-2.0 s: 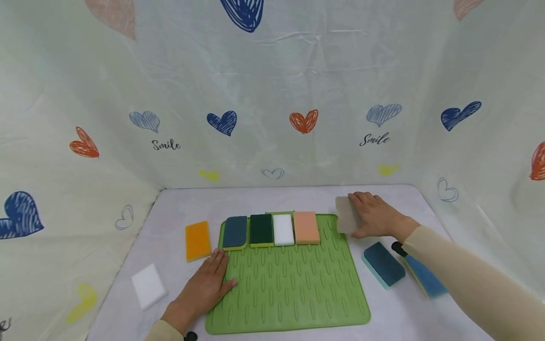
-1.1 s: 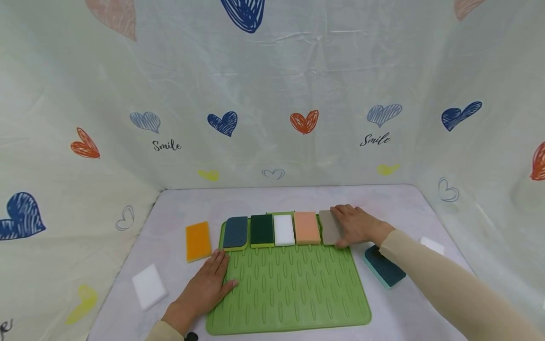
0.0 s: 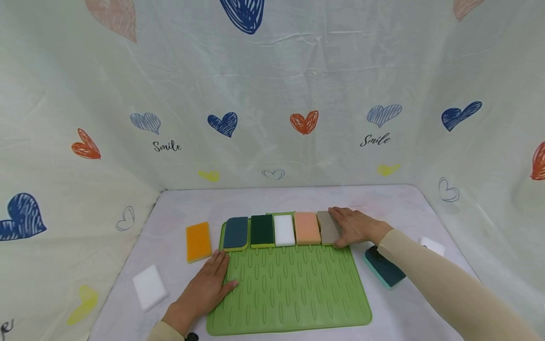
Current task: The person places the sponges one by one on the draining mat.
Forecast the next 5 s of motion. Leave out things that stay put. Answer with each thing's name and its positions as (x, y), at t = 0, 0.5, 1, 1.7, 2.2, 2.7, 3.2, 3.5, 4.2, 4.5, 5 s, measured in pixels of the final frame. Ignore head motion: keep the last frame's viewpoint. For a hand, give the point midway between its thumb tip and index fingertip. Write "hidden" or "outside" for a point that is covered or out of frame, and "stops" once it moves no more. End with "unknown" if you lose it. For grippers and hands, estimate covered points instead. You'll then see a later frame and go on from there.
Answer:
dark blue and teal sponge: (385, 267) (385, 267) (385, 267) (385, 267) (385, 267) (384, 265) (379, 236) (373, 230) (367, 229) (358, 230) (326, 239)
right hand: (331, 227) (333, 227) (353, 223) (381, 232) (389, 258) (388, 264) (382, 239) (377, 232) (372, 231) (362, 233) (329, 243)

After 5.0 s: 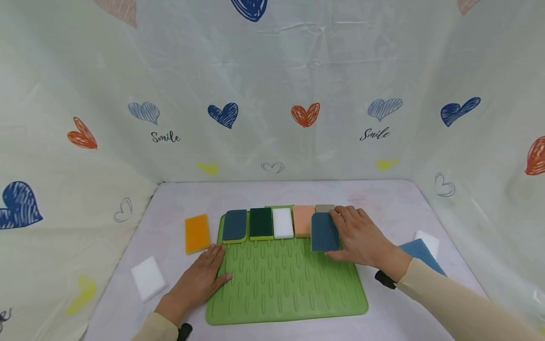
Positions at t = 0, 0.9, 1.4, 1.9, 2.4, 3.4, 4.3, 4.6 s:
dark blue and teal sponge: (325, 232) (236, 278) stops
light blue and yellow sponge: (421, 258) (421, 258) (421, 258) (421, 258) (421, 258) (421, 258) (421, 258) (432, 270)
right hand: (328, 236) (236, 279) (233, 280) (230, 280) (229, 280) (310, 238) (420, 263) (422, 270)

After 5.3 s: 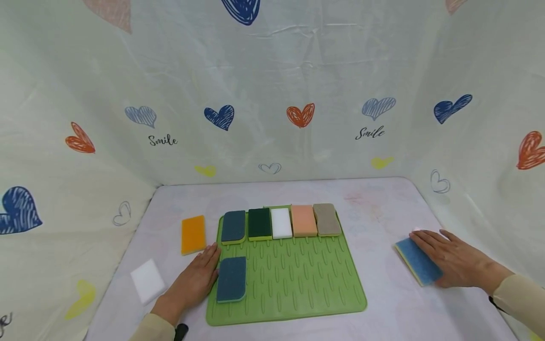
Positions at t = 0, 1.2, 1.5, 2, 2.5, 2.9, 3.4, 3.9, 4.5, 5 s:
light blue and yellow sponge: (420, 261) (365, 235) (350, 235) (312, 250) (273, 267) (265, 273) stops
right hand: (420, 263) (367, 237) (351, 239) (311, 253) (271, 269) (261, 275) (259, 277) (258, 277) (259, 273) (307, 233)

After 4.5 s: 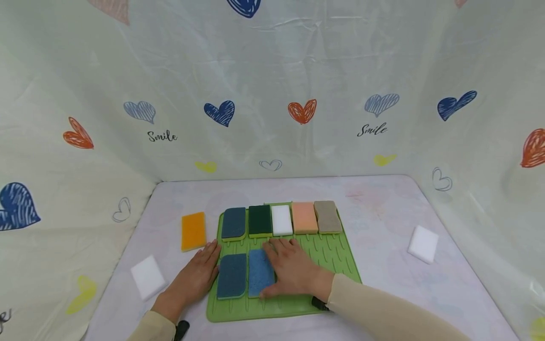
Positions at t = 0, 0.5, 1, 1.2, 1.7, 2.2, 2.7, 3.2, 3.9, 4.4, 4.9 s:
white sponge: (423, 243) (423, 243) (423, 243) (423, 243) (423, 243) (422, 237) (404, 223) (388, 218) (365, 213) (350, 215) (322, 229)
right hand: (259, 270) (308, 230) (378, 225) (403, 233) (430, 248) (427, 242) (409, 229) (391, 221) (369, 216) (352, 218) (323, 233)

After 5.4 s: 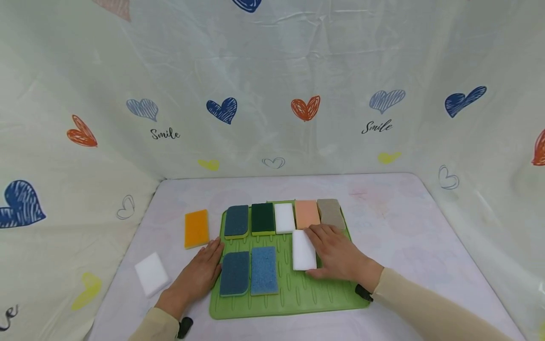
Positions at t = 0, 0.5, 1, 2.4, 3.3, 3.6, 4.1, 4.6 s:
white sponge: (305, 250) (295, 265) (292, 270) (293, 282) stops
right hand: (304, 253) (293, 268) (288, 272) (337, 250) (348, 254) stops

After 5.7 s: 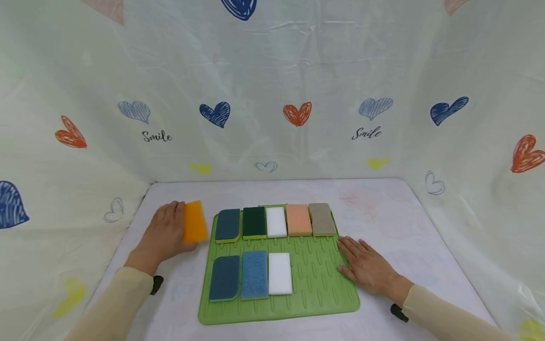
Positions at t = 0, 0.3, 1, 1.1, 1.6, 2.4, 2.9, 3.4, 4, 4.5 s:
orange sponge: (194, 223) (216, 221) (294, 249) (299, 251) (313, 263) (308, 268) stops
left hand: (184, 226) (207, 225) (288, 250) (293, 252) (308, 264) (303, 271) (304, 270) (284, 249) (171, 254) (124, 279)

